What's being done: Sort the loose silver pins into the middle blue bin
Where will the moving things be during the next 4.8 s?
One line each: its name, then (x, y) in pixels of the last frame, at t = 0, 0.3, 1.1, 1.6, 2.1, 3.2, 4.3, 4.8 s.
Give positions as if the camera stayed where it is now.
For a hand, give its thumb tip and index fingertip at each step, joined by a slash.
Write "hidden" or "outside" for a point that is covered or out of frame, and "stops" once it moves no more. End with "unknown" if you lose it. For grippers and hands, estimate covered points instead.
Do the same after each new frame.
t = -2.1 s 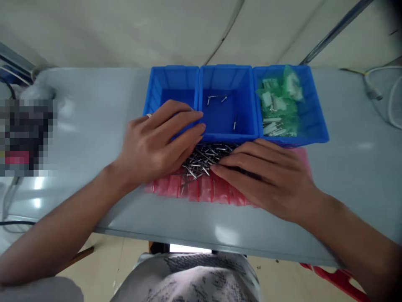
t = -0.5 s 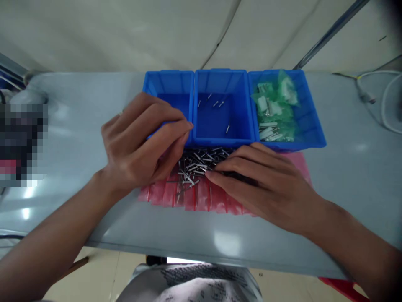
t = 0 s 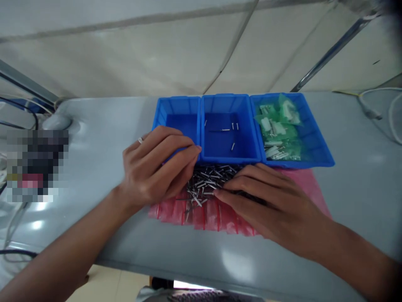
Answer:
silver pin with dark stem: hidden (229, 168) (230, 137) (227, 124) stops
silver pin with dark stem: hidden hidden hidden hidden (229, 178) (234, 137) hidden hidden
left hand: (192, 158)/(199, 154) (198, 165)/(205, 161) (202, 169)/(206, 160) (195, 158)/(202, 152) (207, 178)/(209, 160) (209, 174)/(204, 155) (200, 165)/(213, 149) (199, 165)/(211, 152)
right hand: (233, 198)/(219, 193) (243, 189)/(231, 182) (263, 164)/(261, 137) (233, 198)/(218, 192) (242, 203)/(235, 194) (263, 176)/(260, 145) (245, 196)/(232, 193) unknown

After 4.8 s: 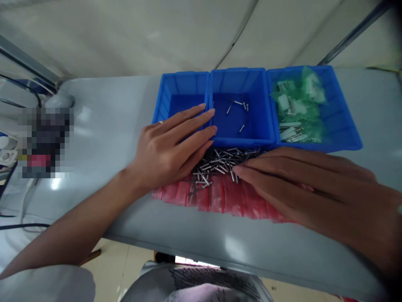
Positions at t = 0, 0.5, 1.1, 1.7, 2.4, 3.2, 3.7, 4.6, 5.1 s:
silver pin with dark stem: hidden hidden (246, 162) (251, 147) (222, 113) stops
silver pin with dark stem: hidden hidden hidden hidden hidden hidden (250, 158) (242, 157) (239, 98)
left hand: (205, 146)/(219, 132) (207, 146)/(221, 132) (217, 162)/(218, 157) (219, 163)/(226, 128) (207, 146)/(219, 134) (208, 149)/(218, 138) (222, 165)/(226, 151) (222, 158)/(220, 156) (200, 141)/(213, 128)

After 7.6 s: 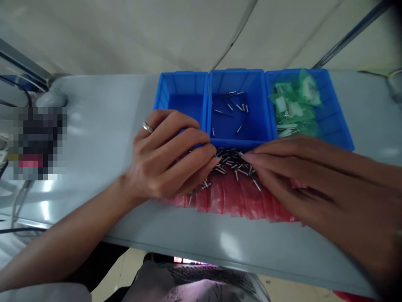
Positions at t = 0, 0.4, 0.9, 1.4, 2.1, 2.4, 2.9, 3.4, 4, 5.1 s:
silver pin with dark stem: (241, 154) (245, 161) (245, 118) (224, 117) stops
left hand: (216, 158)/(212, 153) (217, 158)/(213, 157) (215, 161)/(215, 147) (207, 148)/(212, 147) (207, 149)/(210, 146) (205, 150)/(210, 146) (206, 151)/(211, 146) (207, 149)/(211, 147) (221, 169)/(219, 163) (204, 148)/(221, 141)
right hand: (247, 185)/(242, 170) (262, 163)/(266, 156) (278, 150)/(279, 118) (239, 179)/(220, 171) (244, 181)/(221, 175) (237, 183)/(217, 176) (228, 179)/(214, 173) (230, 179)/(217, 174) (247, 171)/(246, 165) (261, 154)/(258, 137)

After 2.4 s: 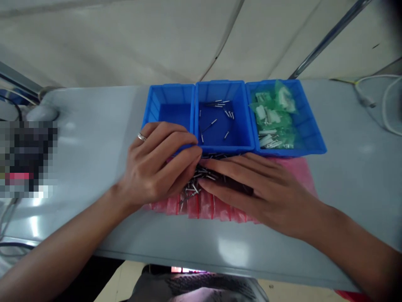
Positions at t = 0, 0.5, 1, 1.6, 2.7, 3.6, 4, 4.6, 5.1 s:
left hand: (193, 158)/(197, 153) (194, 158)/(198, 154) (194, 157)/(197, 154) (206, 175)/(204, 170) (192, 155)/(207, 149) (193, 157)/(209, 149) (192, 157)/(208, 148) (192, 157)/(207, 147) (196, 156)/(208, 145)
right hand: (224, 187)/(205, 181) (215, 185)/(203, 179) (218, 184)/(205, 180) (229, 176)/(228, 171) (245, 159)/(241, 144) (234, 180)/(221, 177) (233, 181)/(221, 176) (240, 183)/(226, 179) (244, 181)/(234, 177)

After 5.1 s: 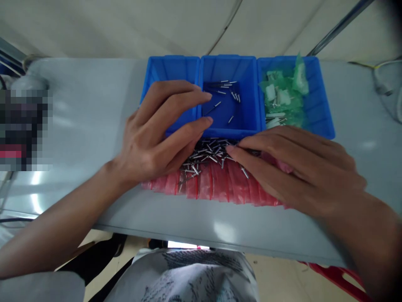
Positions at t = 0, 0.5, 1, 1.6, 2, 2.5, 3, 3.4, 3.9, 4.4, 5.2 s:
silver pin with dark stem: (229, 145) (232, 153) (231, 156) hidden hidden hidden hidden hidden hidden hidden hidden
silver pin with dark stem: hidden hidden hidden hidden hidden hidden (232, 151) (242, 143) (233, 115) stops
left hand: (199, 136)/(213, 123) (205, 148)/(205, 143) (212, 163)/(206, 149) (190, 131)/(196, 127) (187, 132)/(194, 126) (188, 134)/(193, 127) (202, 153)/(208, 135) (206, 154)/(214, 137) (188, 139)/(201, 133) (190, 136)/(202, 132) (199, 146)/(205, 138)
right hand: (247, 164)/(237, 158) (250, 154)/(253, 150) (249, 151)/(250, 148) (231, 167)/(216, 162) (242, 169)/(228, 165) (238, 166)/(226, 160) (250, 169)/(239, 164) (251, 156)/(251, 143) (232, 174)/(218, 168) (235, 162)/(220, 158) unknown

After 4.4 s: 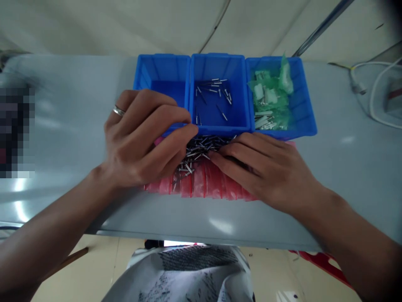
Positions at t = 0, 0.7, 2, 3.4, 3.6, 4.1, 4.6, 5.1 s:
silver pin with dark stem: hidden hidden hidden (223, 140) (220, 142) (230, 104) hidden hidden
left hand: (182, 134)/(194, 130) (192, 144)/(197, 136) (189, 144)/(188, 139) (194, 147)/(196, 138) (191, 144)/(196, 141) (188, 141)/(191, 126) (185, 133)/(190, 127) (186, 145)/(196, 137)

